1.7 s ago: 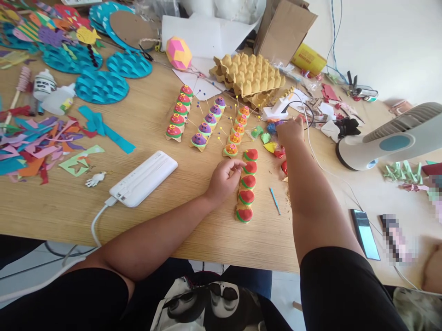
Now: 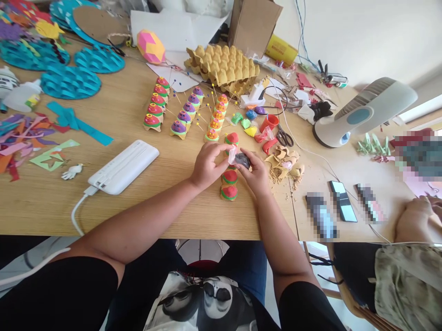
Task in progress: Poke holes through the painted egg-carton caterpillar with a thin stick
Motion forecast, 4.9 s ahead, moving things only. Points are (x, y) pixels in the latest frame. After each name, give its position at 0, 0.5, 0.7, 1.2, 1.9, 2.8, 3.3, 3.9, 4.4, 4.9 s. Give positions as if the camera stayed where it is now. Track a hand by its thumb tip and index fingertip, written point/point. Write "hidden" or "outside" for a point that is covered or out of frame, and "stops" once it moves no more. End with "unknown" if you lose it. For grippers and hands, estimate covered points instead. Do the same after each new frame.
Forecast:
small clear bag of black clay: (240, 158) (243, 158) (243, 160) (240, 159) (243, 154) (244, 153) (245, 156) (231, 145) (236, 148) (235, 150)
small bag of red clay: (264, 135) (264, 135) (264, 135) (264, 135) (264, 135) (264, 135) (264, 135) (264, 135) (263, 134) (262, 126)
left hand: (230, 156)/(232, 150) (232, 158)/(232, 158) (232, 157)/(231, 161) (229, 154)/(226, 160) (233, 157)/(233, 159) (236, 164)/(235, 165) (236, 163)/(234, 164) (221, 149)/(221, 152) (224, 151)/(224, 154) (225, 152)/(225, 155)
right hand: (234, 165)/(238, 148) (238, 161)/(239, 153) (237, 162)/(239, 153) (233, 163)/(236, 152) (246, 159)/(245, 156) (237, 165)/(236, 164) (236, 165)/(234, 166) (278, 149)/(275, 143) (264, 131)/(268, 136) unknown

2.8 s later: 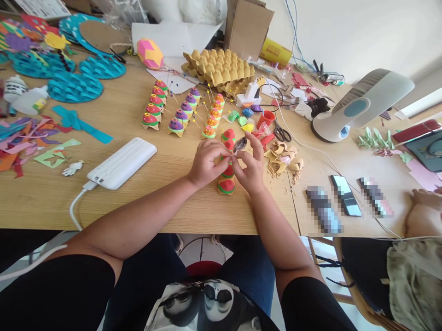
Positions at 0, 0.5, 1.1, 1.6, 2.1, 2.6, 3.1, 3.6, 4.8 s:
small clear bag of black clay: (239, 145) (240, 148) (226, 138) (231, 141) (230, 142) (229, 139) (236, 143) (242, 152) (236, 156)
small bag of red clay: (261, 131) (261, 131) (261, 131) (260, 130) (258, 122) (257, 115) (263, 123) stops
left hand: (232, 156)/(231, 158) (232, 155)/(230, 158) (217, 142)/(217, 146) (219, 143)/(219, 147) (220, 144)/(220, 148) (218, 143)/(219, 146) (229, 154)/(230, 156) (231, 156)/(229, 158) (227, 157)/(227, 158)
right hand: (233, 157)/(232, 157) (232, 158)/(230, 159) (274, 141)/(271, 137) (261, 127)/(265, 132) unknown

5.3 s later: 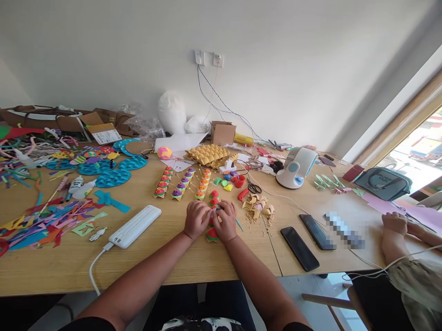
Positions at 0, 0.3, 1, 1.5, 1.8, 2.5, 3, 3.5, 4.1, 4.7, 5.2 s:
small clear bag of black clay: (218, 209) (217, 217) (216, 243) (216, 246) (216, 245) (219, 247) (216, 252) stops
left hand: (210, 211)/(211, 211) (211, 208)/(211, 211) (206, 242)/(207, 245) (205, 241)/(206, 244) (205, 243)/(205, 243) (210, 247)/(213, 241) (209, 251)/(210, 251) (207, 248)/(211, 243) (208, 251)/(211, 248) stops
right hand: (214, 213)/(213, 215) (214, 210)/(214, 215) (210, 254)/(213, 236) (211, 251)/(212, 238) (212, 251)/(211, 238) (214, 251)/(214, 244) (213, 256)/(213, 250) (212, 255)/(213, 245) (213, 256)/(213, 253) (214, 257)/(211, 247) (216, 256)/(210, 245)

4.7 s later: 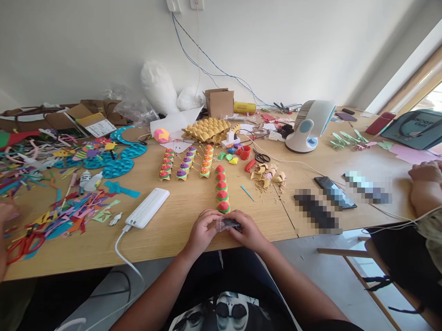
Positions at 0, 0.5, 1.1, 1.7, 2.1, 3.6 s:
left hand: (222, 222)/(224, 220) (220, 220)/(222, 221) (205, 211)/(209, 212) (213, 219)/(216, 220) (217, 222)/(220, 224) (223, 228)/(227, 227)
right hand: (228, 228)/(222, 219) (230, 227)/(222, 218) (231, 224)/(226, 214) (227, 224)/(222, 211) (228, 224)/(222, 210) (227, 221)/(225, 214)

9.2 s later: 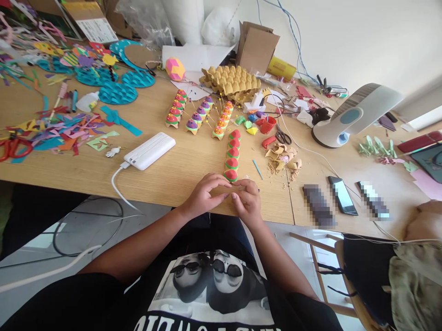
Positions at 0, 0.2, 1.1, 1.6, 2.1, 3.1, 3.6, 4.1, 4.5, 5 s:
left hand: (229, 193)/(231, 188) (227, 191)/(231, 186) (229, 194)/(232, 189) (228, 191)/(230, 190) (227, 189)/(228, 191) (227, 189)/(227, 190) (227, 189)/(228, 192) (226, 187)/(227, 190) (226, 187)/(227, 189) (223, 185)/(225, 187)

